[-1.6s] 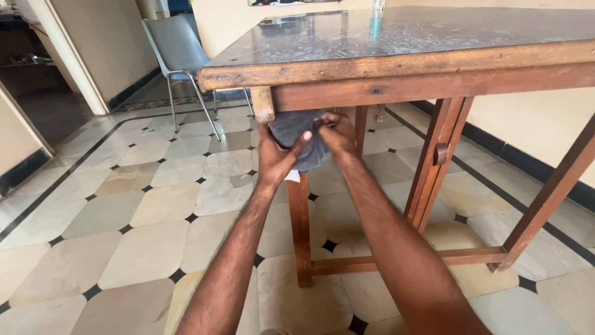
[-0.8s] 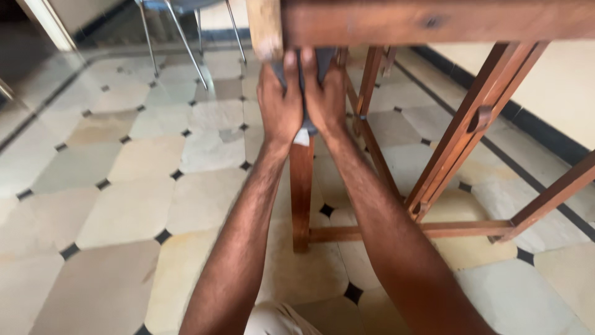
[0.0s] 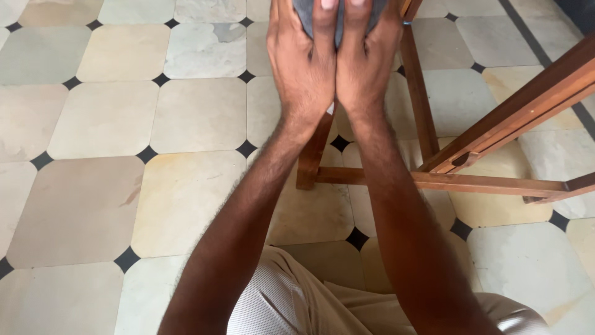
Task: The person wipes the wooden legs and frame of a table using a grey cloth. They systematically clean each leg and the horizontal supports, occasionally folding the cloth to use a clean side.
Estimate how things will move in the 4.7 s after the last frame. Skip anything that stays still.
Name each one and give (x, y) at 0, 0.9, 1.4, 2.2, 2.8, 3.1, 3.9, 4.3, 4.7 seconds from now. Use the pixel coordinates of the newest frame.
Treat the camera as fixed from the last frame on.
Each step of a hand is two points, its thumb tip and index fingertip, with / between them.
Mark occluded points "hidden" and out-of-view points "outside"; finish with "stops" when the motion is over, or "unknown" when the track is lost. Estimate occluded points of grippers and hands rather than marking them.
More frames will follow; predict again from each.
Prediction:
grey cloth: (338, 17) (314, 135) (306, 161) (312, 137) outside (341, 62) (317, 106) (311, 151) (312, 172)
left hand: (324, 7)/outside (304, 142)/(302, 125) (302, 165)/(296, 146) (304, 141)/(302, 122) outside outside (311, 107)/(301, 91) (305, 154)/(299, 135) (301, 170)/(294, 152)
right hand: (357, 10)/outside (316, 143)/(316, 127) (309, 163)/(312, 147) (313, 139)/(319, 120) outside outside (323, 109)/(334, 78) (310, 154)/(321, 131) (311, 175)/(329, 158)

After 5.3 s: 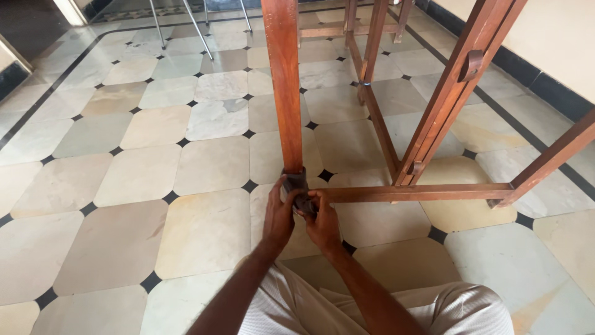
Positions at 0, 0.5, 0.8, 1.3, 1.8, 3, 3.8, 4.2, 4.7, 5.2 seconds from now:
grey cloth: (297, 189) (294, 195) (279, 190) (297, 183) (296, 188) (431, 168) (447, 35) (434, 45) (445, 50) (439, 49)
left hand: (288, 208)/(297, 190) (278, 199)/(284, 189) (267, 186)/(261, 169) (289, 137)/(289, 130) (271, 146)/(260, 140) (377, 140)/(373, 128) outside outside outside outside
right hand: (301, 209)/(309, 195) (301, 226)/(297, 215) (305, 227)/(301, 218) (306, 171)/(303, 140) (297, 166)/(303, 144) (494, 177)/(493, 160) (526, 8)/outside outside/(447, 4) outside outside

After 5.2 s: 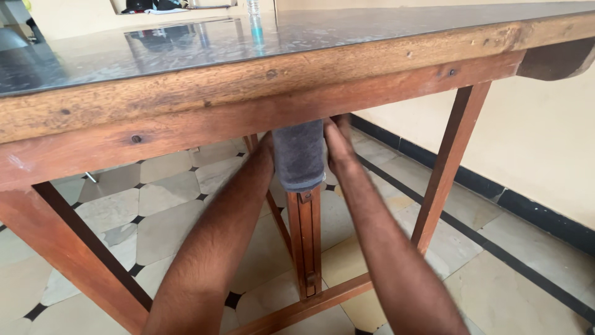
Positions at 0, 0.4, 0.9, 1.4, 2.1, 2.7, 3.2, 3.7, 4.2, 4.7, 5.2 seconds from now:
grey cloth: (299, 155) (304, 152) (296, 150) (311, 148) (295, 136) (298, 134) (306, 139) (304, 146) (300, 170) (306, 210) (305, 195)
left hand: (297, 107)/(307, 107) (283, 91)/(299, 95) (264, 113)/(295, 116) (278, 117)/(287, 108) (299, 128)/(286, 111) (301, 125)/(281, 114) (301, 137)/(288, 122) (297, 157)/(285, 137) (291, 177)/(271, 170) (308, 219)/(282, 206) (305, 204)/(285, 190)
right hand: (319, 114)/(328, 107) (321, 121)/(327, 107) (347, 143)/(344, 124) (343, 100)/(319, 103) (315, 115)/(317, 111) (321, 114)/(315, 108) (333, 124)/(318, 118) (318, 147)/(329, 128) (323, 176)/(337, 158) (316, 217)/(330, 194) (311, 204)/(316, 190)

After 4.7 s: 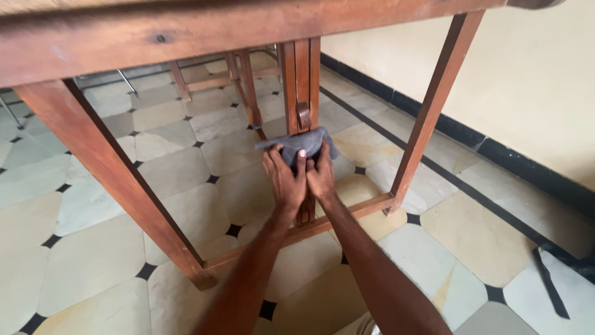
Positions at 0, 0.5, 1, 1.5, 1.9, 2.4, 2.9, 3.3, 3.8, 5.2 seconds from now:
grey cloth: (301, 146) (300, 132) (299, 166) (303, 206) (287, 233) (331, 217) (379, 202) (383, 199) (321, 218) (301, 6)
left hand: (303, 151)/(280, 141) (301, 140)/(282, 128) (300, 174)/(284, 165) (302, 213)/(288, 211) (282, 259)/(266, 239) (325, 240)/(312, 228) (368, 221)/(366, 205) (369, 215)/(368, 204) (300, 234)/(299, 221) (143, 83)/(128, 69)
right hand: (310, 154)/(323, 133) (306, 140)/(310, 129) (306, 171)/(308, 164) (311, 213)/(316, 207) (283, 259)/(286, 243) (329, 234)/(342, 213) (374, 205)/(388, 205) (377, 206)/(388, 210) (316, 222)/(324, 223) outside

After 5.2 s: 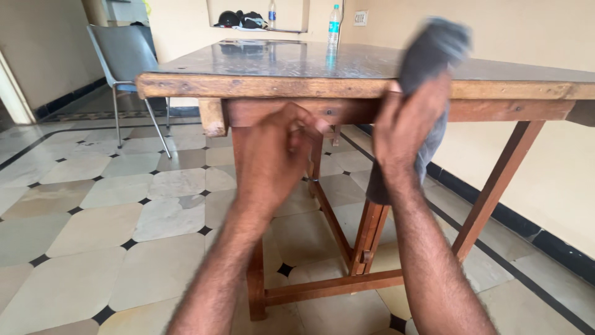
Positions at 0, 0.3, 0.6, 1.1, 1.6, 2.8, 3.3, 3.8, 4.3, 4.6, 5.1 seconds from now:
grey cloth: (426, 98) (353, 129) (382, 105) (335, 118) (236, 114) (467, 114) (491, 92) (564, 96) outside outside (565, 127)
left hand: (323, 130)/(310, 120) (353, 118)/(338, 104) (378, 78)/(351, 50) (322, 89)/(312, 36) (232, 109)/(198, 52) (455, 108)/(470, 57) (420, 114)/(418, 74) (421, 92)/(411, 76) (419, 82)/(419, 76) (412, 84)/(418, 79) (411, 85)/(418, 81)
right hand: (401, 85)/(434, 57) (348, 50)/(347, 27) (402, 7)/outside (337, 67)/(331, 43) (213, 102)/(217, 48) (472, 97)/(487, 61) (472, 66)/(468, 64) outside/(574, 65) outside outside (585, 98)/outside

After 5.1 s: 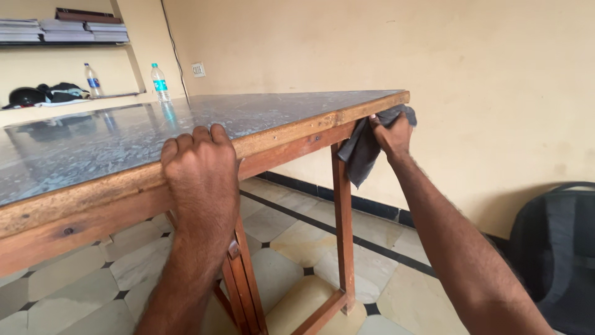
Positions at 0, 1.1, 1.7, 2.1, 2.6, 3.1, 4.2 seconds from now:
grey cloth: (370, 141) (395, 138) (330, 149) (246, 184) (234, 190) (54, 264) outside
left hand: (204, 159)/(208, 154) (215, 159)/(210, 151) (221, 151)/(219, 146) (243, 187)/(219, 144) (62, 303)/(35, 261) (12, 334)/outside outside
right hand: (371, 116)/(390, 112) (359, 152)/(369, 137) (308, 166)/(313, 152) (224, 214)/(232, 207) (189, 215)/(201, 182) (22, 318)/(15, 281) outside/(9, 288)

